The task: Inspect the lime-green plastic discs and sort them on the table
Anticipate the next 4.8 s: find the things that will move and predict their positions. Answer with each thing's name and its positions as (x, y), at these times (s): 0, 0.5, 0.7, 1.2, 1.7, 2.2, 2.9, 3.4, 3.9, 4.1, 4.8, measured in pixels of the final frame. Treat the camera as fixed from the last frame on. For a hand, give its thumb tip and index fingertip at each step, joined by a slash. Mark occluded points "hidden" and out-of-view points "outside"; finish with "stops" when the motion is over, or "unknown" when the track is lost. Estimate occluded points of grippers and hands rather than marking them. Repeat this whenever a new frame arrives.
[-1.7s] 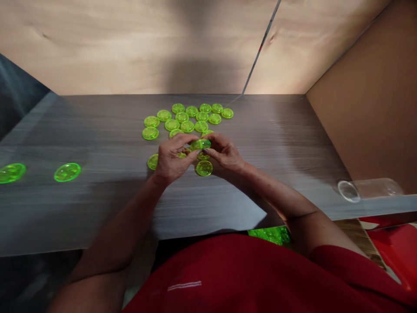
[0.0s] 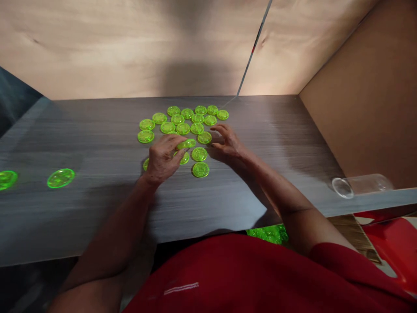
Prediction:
small lime-green plastic disc: (205, 137) (205, 137) (210, 138) (205, 139) (201, 139) (216, 143) (217, 146) stops
small lime-green plastic disc: (210, 120) (210, 120) (210, 120) (210, 120) (210, 120) (210, 120) (210, 121) (205, 139) (203, 141) (203, 142) (200, 146)
left hand: (185, 147)/(189, 142) (188, 149)/(191, 142) (187, 150)/(191, 143) (188, 148)/(190, 142) (188, 146)/(190, 142) (185, 149)/(190, 143) (183, 144)/(183, 135) (191, 149)/(192, 141) (193, 150)/(192, 142) (194, 149)/(192, 142) (195, 150)/(194, 146)
right hand: (207, 145)/(205, 131) (207, 142)/(200, 136) (207, 142)/(203, 129) (208, 141)/(200, 132) (200, 151)/(193, 132) (214, 148)/(211, 140) (212, 126)/(207, 119) (208, 147)/(196, 130) (205, 151)/(195, 132) (204, 153)/(195, 135) (203, 156)/(194, 140)

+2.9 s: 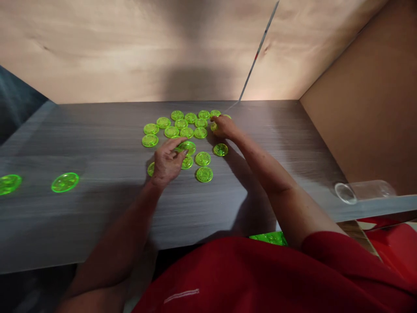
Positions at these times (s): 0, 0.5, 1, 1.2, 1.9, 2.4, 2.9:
small lime-green plastic disc: (187, 146) (194, 150) (193, 151) (194, 151) (193, 154) stops
small lime-green plastic disc: (214, 126) (211, 145) (209, 147) stops
left hand: (187, 148)/(188, 140) (195, 154)/(196, 146) (197, 154)/(196, 147) (198, 153)/(197, 147) (200, 155)/(199, 151) stops
right hand: (215, 130)/(210, 123) (213, 152)/(201, 135) (211, 156)/(200, 137) (209, 158)/(200, 140) (208, 162)/(199, 145) (208, 161)/(199, 144) (205, 159)/(200, 141)

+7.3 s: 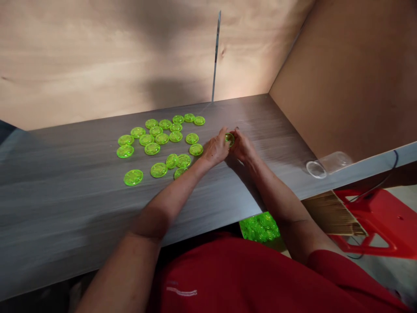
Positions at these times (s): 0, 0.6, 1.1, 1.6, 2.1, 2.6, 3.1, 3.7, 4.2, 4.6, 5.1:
large translucent green disc: (229, 139) (228, 144) (271, 141) (277, 139) (285, 138) stops
large translucent green disc: hidden hidden (277, 135) (282, 135) (288, 134) stops
small lime-green plastic disc: (199, 121) (199, 121) (199, 121) (199, 121) (197, 118) (170, 149) (166, 158) (198, 129) (210, 134) (208, 134) (205, 135)
small lime-green plastic disc: (162, 138) (162, 138) (162, 138) (162, 138) (162, 138) (162, 138) (162, 138) (162, 138) (162, 138) (161, 133) (171, 148)
small lime-green plastic disc: (147, 140) (147, 140) (147, 140) (147, 140) (147, 140) (147, 140) (147, 140) (147, 140) (156, 144) (163, 147) (174, 151)
left hand: (226, 142)/(228, 128) (229, 149)/(232, 139) (202, 163)/(208, 155) (173, 165)/(176, 156) (172, 166)/(175, 159) (170, 159)/(169, 144) (173, 164)/(170, 148) (153, 146)/(147, 139) (165, 143)/(164, 138) (161, 137)/(162, 134) (174, 154)/(178, 148)
right hand: (224, 127)/(227, 136) (224, 144)/(227, 140) (272, 138)/(272, 137) (258, 115)/(261, 112) (197, 124)/(197, 114) (174, 162)/(168, 143) (170, 169)/(163, 151) (196, 138)/(194, 124) (207, 140)/(204, 130) (204, 138)/(201, 129) (176, 152)/(174, 149)

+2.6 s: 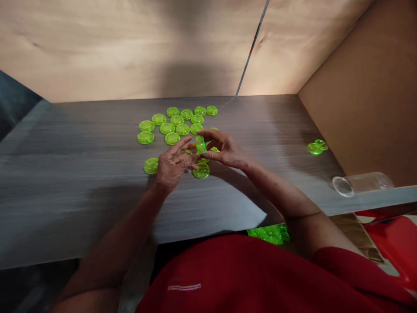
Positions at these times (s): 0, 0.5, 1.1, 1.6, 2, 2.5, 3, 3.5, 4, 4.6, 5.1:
small lime-green plastic disc: (201, 145) (193, 154) (223, 125) (230, 132) stops
small lime-green plastic disc: (182, 130) (182, 130) (182, 130) (182, 130) (183, 125) (202, 144) (198, 150) (197, 149) (181, 155) (167, 151) (172, 156)
small lime-green plastic disc: (167, 129) (167, 129) (167, 129) (177, 134) (185, 139) (196, 146) (194, 151) (193, 150) hidden hidden hidden
small lime-green plastic disc: (196, 129) (196, 129) (196, 129) (196, 129) (196, 129) (196, 129) (196, 129) (196, 129) (196, 129) (192, 133) (188, 148)
left hand: (195, 155)/(193, 138) (197, 160)/(193, 143) (174, 137)/(169, 129) (184, 135)/(183, 129) (181, 128)/(181, 125) (198, 149)/(202, 144) (198, 152)/(201, 148) (193, 153)/(196, 146) (182, 159)/(186, 152) (171, 144)/(173, 139) (181, 151)/(185, 146)
right hand: (199, 158)/(192, 136) (192, 165)/(186, 145) (217, 134)/(217, 119) (225, 137)/(224, 127) (224, 135)/(222, 125) (199, 148)/(198, 144) (200, 152)/(196, 151) (201, 150)/(196, 148) (213, 134)/(205, 126) (192, 137)/(189, 138) (186, 152)/(183, 150)

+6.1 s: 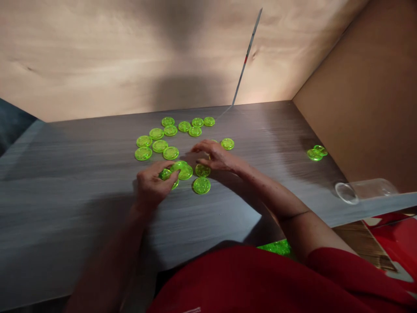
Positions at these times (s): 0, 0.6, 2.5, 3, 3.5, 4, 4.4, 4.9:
small lime-green plastic disc: (209, 122) (209, 123) (192, 158) (193, 159) (192, 159) (190, 159) hidden hidden
small lime-green plastic disc: (160, 146) (160, 146) (156, 145) (159, 145) (177, 157) (181, 160) (182, 171) (180, 169)
left hand: (176, 169)/(177, 164) (174, 167)/(175, 162) (152, 150)/(156, 141) (160, 147)/(158, 145) (185, 158)/(186, 153) (184, 163)/(189, 156) (183, 171)/(184, 170) (182, 172)/(184, 171)
right hand: (199, 158)/(192, 153) (208, 128)/(203, 121) (195, 159)/(188, 156) (195, 160)/(188, 159) (187, 161)/(178, 154) (188, 161)/(180, 158) (184, 174)/(177, 169) (184, 175)/(176, 167)

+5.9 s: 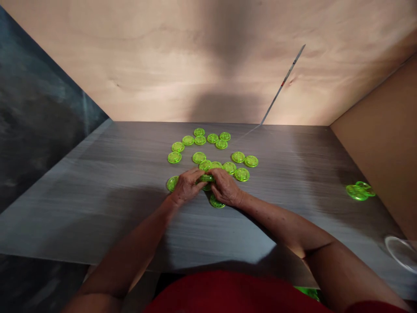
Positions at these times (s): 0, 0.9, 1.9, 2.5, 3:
right hand: (210, 183)/(203, 177) (208, 182)/(201, 175) (202, 185)/(202, 174) (200, 183)/(199, 172) (204, 180)/(201, 166)

